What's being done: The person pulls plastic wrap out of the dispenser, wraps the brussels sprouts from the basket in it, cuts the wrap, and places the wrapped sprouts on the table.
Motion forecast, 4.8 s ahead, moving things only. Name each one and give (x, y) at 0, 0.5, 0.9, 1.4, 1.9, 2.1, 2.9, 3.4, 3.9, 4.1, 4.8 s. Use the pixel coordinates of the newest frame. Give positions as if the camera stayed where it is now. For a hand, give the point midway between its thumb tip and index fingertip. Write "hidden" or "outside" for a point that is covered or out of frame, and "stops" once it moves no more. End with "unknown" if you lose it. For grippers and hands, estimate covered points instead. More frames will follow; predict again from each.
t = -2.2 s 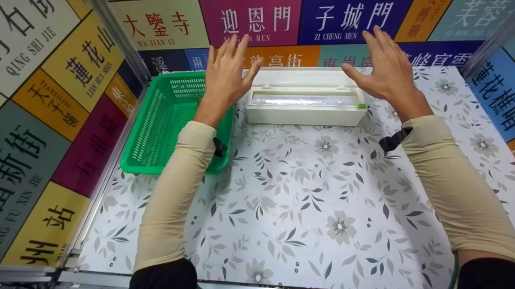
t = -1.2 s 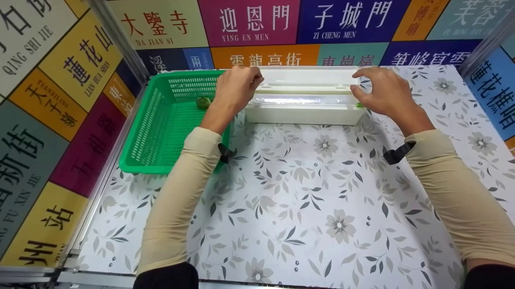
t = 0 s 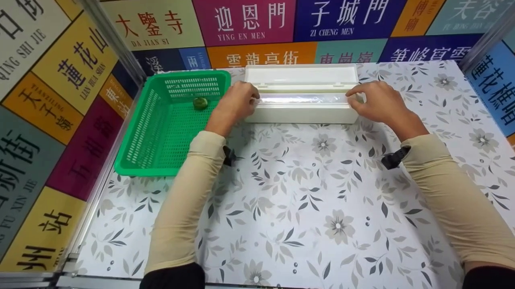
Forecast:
clear plastic wrap sheet: (303, 100) (302, 99) (302, 97) (302, 95) (301, 93) (302, 92) (302, 84) (302, 82) (303, 79) stops
left hand: (262, 97) (261, 94) (261, 90) (260, 84) (257, 82) (256, 79) (255, 67) (254, 59) (254, 56) (254, 56) (252, 52)
right hand: (352, 94) (351, 92) (351, 92) (354, 84) (356, 79) (358, 76) (365, 62) (369, 57) (372, 52) (373, 51) (376, 47)

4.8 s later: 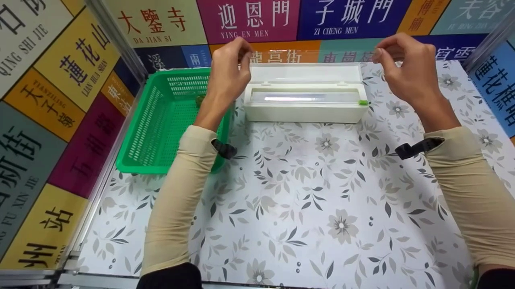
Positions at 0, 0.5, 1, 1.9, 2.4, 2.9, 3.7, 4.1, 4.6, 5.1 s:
clear plastic wrap sheet: (309, 75) (309, 74) (311, 72) (312, 69) (312, 74) (312, 76) (308, 107) (306, 125) (305, 136) (305, 139)
left hand: (257, 50) (256, 47) (256, 42) (255, 34) (255, 41) (253, 46) (249, 105) (254, 140) (260, 163) (255, 160)
right hand: (382, 46) (386, 44) (388, 40) (394, 32) (399, 48) (401, 49) (380, 113) (369, 140) (359, 156) (357, 163)

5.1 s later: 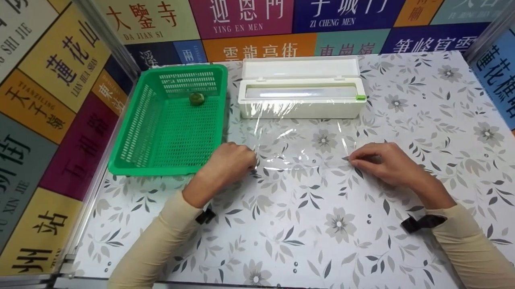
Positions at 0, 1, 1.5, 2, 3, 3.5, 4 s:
green brussels sprout: (196, 99) (196, 99) hidden hidden hidden (199, 99) (200, 86)
left hand: (251, 159) (266, 135) (226, 75) (210, 76) (203, 96) (204, 95) (206, 79)

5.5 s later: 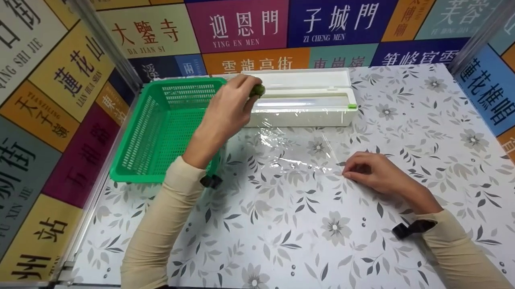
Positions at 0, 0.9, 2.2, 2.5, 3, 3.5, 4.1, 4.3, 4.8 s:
green brussels sprout: (257, 90) (286, 118) (296, 145) stops
left hand: (264, 89) (292, 114) (303, 145) (301, 146) (301, 144) (288, 161) (277, 169) (277, 168) (275, 159)

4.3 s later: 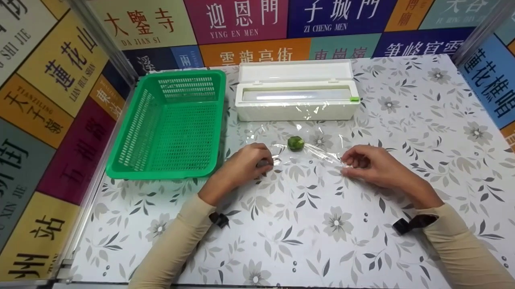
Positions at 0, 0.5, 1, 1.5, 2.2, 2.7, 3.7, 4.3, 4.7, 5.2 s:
left hand: (277, 163) (276, 154) (275, 141) (277, 129) (275, 130) (274, 132) (278, 140) (269, 131) (269, 136) (269, 131)
right hand: (347, 163) (348, 160) (346, 161) (351, 143) (343, 132) (344, 134) (346, 138) (350, 134) (349, 138) (346, 136)

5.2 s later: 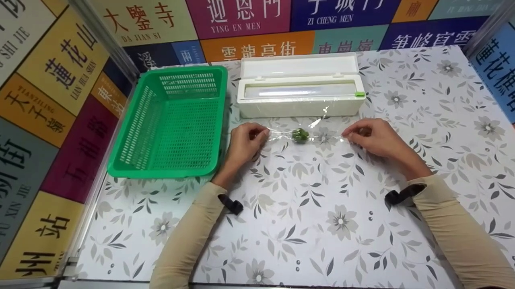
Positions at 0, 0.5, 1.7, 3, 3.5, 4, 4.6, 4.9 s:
green brussels sprout: (300, 136) (300, 137) (299, 136) (298, 127) (299, 127) (299, 124) stops
clear plastic wrap sheet: (303, 125) (302, 126) (300, 123) (299, 119) stops
left hand: (272, 128) (262, 122) (301, 134) (300, 124) (301, 123) (300, 122) stops
right hand: (351, 132) (351, 131) (311, 133) (307, 125) (307, 122) (316, 121) (305, 121) (305, 118)

